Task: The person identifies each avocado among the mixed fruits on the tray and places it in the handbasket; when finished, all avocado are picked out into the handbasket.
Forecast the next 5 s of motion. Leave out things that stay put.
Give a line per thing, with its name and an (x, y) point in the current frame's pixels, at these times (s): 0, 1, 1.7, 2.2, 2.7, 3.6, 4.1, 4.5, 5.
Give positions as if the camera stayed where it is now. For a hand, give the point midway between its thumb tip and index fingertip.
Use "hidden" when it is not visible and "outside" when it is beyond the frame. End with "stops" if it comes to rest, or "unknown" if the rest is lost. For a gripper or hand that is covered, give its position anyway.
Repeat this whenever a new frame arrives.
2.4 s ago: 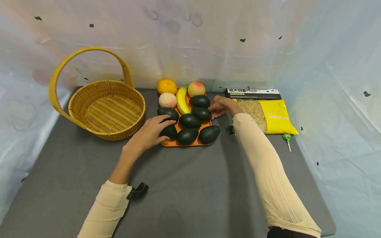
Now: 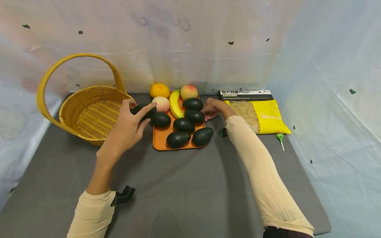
dark green avocado: (144, 111) (96, 101) (88, 109) stops
left hand: (150, 112) (94, 91) (80, 107) (79, 105) (85, 101) (121, 95) (158, 113) (163, 119) (165, 121)

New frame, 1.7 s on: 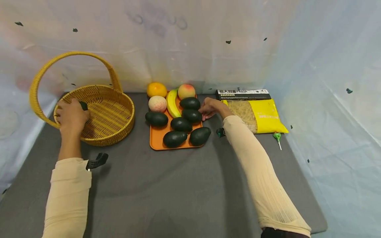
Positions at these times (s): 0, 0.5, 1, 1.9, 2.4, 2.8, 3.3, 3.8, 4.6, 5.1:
dark green avocado: (157, 119) (157, 119) (157, 119) (157, 119) (157, 119) (159, 120) (161, 120) (162, 122) (162, 111) (163, 106)
left hand: (76, 106) (74, 104) (81, 100) (116, 94) (155, 113) (160, 118) (162, 120) (161, 121) (161, 111) (163, 106)

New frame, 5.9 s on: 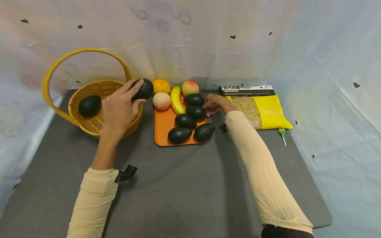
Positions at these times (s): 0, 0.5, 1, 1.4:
dark green avocado: (142, 90) (122, 79) (111, 82) (118, 91)
left hand: (141, 89) (120, 76) (109, 79) (115, 91)

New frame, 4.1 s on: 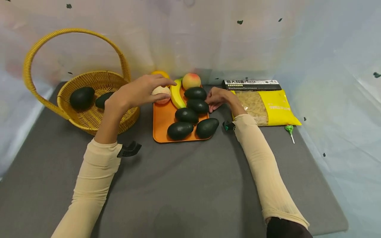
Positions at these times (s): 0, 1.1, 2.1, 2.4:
dark green avocado: (180, 130) (182, 130) (174, 119) (158, 103)
left hand: (170, 90) (182, 131) (172, 121) (155, 104)

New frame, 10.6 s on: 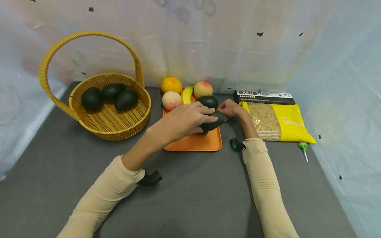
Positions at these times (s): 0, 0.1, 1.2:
dark green avocado: (213, 122) (207, 116) (108, 85)
left hand: (208, 126) (202, 121) (107, 85)

